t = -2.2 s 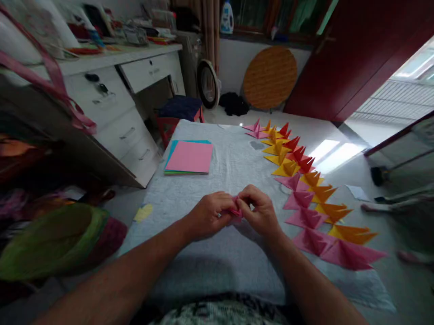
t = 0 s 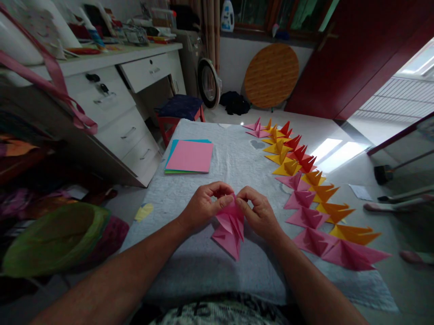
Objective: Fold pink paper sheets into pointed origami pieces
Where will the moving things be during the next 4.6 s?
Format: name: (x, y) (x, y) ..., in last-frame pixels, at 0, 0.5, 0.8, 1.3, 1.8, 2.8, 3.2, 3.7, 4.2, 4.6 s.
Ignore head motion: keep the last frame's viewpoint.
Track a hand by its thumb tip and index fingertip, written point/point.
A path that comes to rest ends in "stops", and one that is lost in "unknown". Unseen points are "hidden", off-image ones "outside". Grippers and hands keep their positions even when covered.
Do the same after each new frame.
folded pink origami paper: (230, 226) (224, 223) (225, 216) (226, 209) (225, 211) (231, 187) (230, 186) (228, 188) (228, 190) (229, 186)
left hand: (234, 199)/(233, 197) (230, 190)/(226, 193) (225, 184)/(220, 186) (219, 178)/(213, 181) (222, 182)/(215, 185) (236, 201)/(229, 188) (231, 198)/(228, 199) (231, 200)/(231, 191) (233, 198)/(224, 176) (232, 194)/(227, 177)
right hand: (238, 199)/(239, 208) (237, 203)/(236, 208) (237, 203)/(236, 207) (238, 199)/(235, 191) (237, 198)/(236, 200) (248, 191)/(244, 190) (245, 195)/(239, 191) (243, 191)/(240, 192) (241, 195)/(237, 188) (242, 193)/(237, 193)

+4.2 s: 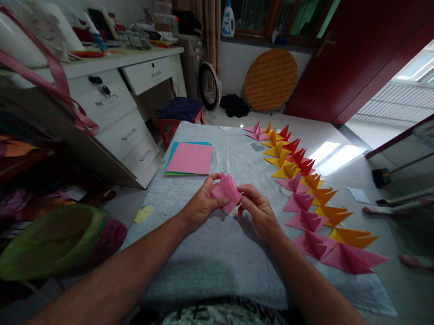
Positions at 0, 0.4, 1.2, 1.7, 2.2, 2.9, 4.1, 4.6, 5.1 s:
folded pink origami paper: (227, 192) (229, 189) (236, 193) (236, 195) (236, 192) (235, 192) (232, 198) stops
left hand: (232, 200)/(224, 178) (231, 196)/(227, 180) (231, 208)/(227, 176) (231, 212)/(231, 197) (231, 200)/(225, 199) (232, 201)/(228, 199) (232, 217)/(241, 196) (232, 204)/(236, 200) (232, 205)/(233, 204)
right hand: (241, 198)/(236, 191) (241, 196)/(237, 196) (240, 199)/(235, 195) (239, 202)/(230, 203) (237, 206)/(232, 202) (241, 198)/(242, 201) (236, 205)/(235, 201) (240, 208)/(235, 200) (239, 206)/(236, 201)

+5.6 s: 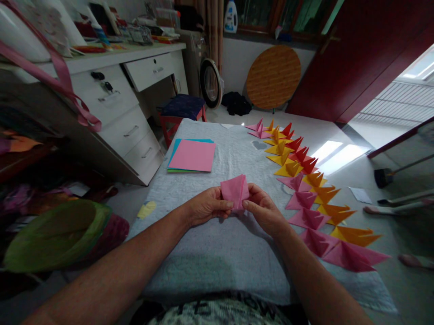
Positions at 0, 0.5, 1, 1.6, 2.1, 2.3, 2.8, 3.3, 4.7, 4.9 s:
folded pink origami paper: (235, 192) (234, 192) (233, 190) (229, 181) (230, 189) (232, 188) (221, 202) stops
left hand: (236, 207)/(236, 203) (237, 206)/(237, 203) (238, 205)/(238, 196) (236, 198)/(234, 186) (241, 209)/(237, 200) (226, 190)/(227, 172) (228, 187)/(227, 184) (230, 197)/(226, 194) (225, 191)/(224, 195) (223, 189)/(224, 195)
right hand: (243, 202)/(241, 195) (241, 200)/(242, 193) (240, 198)/(242, 198) (239, 201)/(240, 192) (242, 199)/(239, 198) (243, 198)/(238, 198) (238, 203)/(227, 202) (233, 207)/(225, 205) (234, 205)/(231, 209) (235, 204)/(233, 209)

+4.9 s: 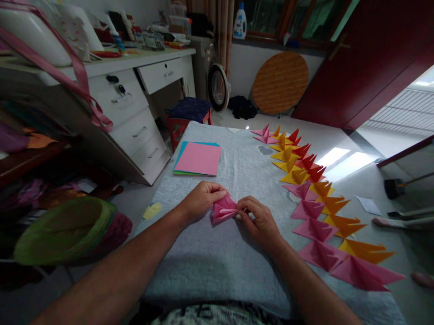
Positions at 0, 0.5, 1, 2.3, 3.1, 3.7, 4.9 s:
folded pink origami paper: (224, 209) (224, 209) (224, 207) (231, 206) (234, 207) (234, 206) (237, 212)
left hand: (229, 195)/(229, 200) (229, 191)/(221, 202) (228, 192)/(226, 197) (234, 199)/(234, 197) (239, 207)/(238, 205) (237, 207)/(237, 197) (236, 204)/(235, 205)

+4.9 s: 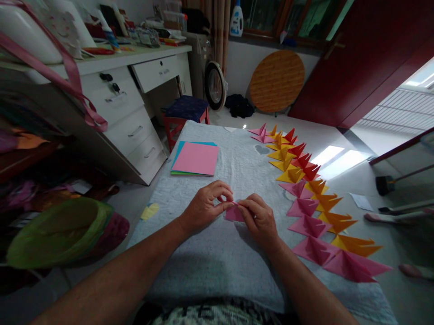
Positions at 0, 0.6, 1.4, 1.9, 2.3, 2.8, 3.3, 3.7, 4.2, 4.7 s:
folded pink origami paper: (234, 211) (236, 211) (235, 209) (236, 203) (239, 202) (232, 193) (236, 193) (236, 190) (237, 187) (240, 189)
left hand: (234, 203)/(232, 204) (236, 205)/(231, 208) (231, 200)/(227, 190) (227, 189)/(220, 184) (221, 182)/(222, 179) (234, 192)/(234, 195) (234, 199)/(229, 178) (231, 197)/(227, 182) (232, 198)/(235, 197) (232, 200)/(239, 200)
right hand: (241, 206)/(235, 208) (242, 206)/(236, 208) (247, 203)/(243, 209) (256, 195)/(252, 200) (247, 197)/(246, 202) (244, 198)/(233, 202) (246, 197)/(247, 198) (246, 197)/(245, 199) (246, 196)/(252, 189) (252, 196)/(255, 194)

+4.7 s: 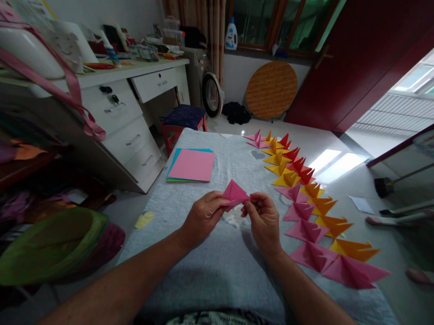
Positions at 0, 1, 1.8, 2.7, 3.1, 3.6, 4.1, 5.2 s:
folded pink origami paper: (235, 194) (232, 199) (232, 200) (229, 197) (229, 198) (230, 199) (231, 198) (232, 205)
left hand: (226, 206)/(233, 205) (227, 208)/(233, 208) (225, 206)/(234, 209) (231, 204)/(231, 202) (232, 208)/(232, 209) (233, 208)/(233, 209) (232, 210)/(230, 212) (237, 216)/(231, 207)
right hand: (246, 201)/(250, 199) (240, 216)/(233, 206) (240, 216)/(238, 205) (238, 209)/(237, 203) (236, 210)/(233, 206) (236, 209)/(232, 210) (237, 209)/(233, 213) unknown

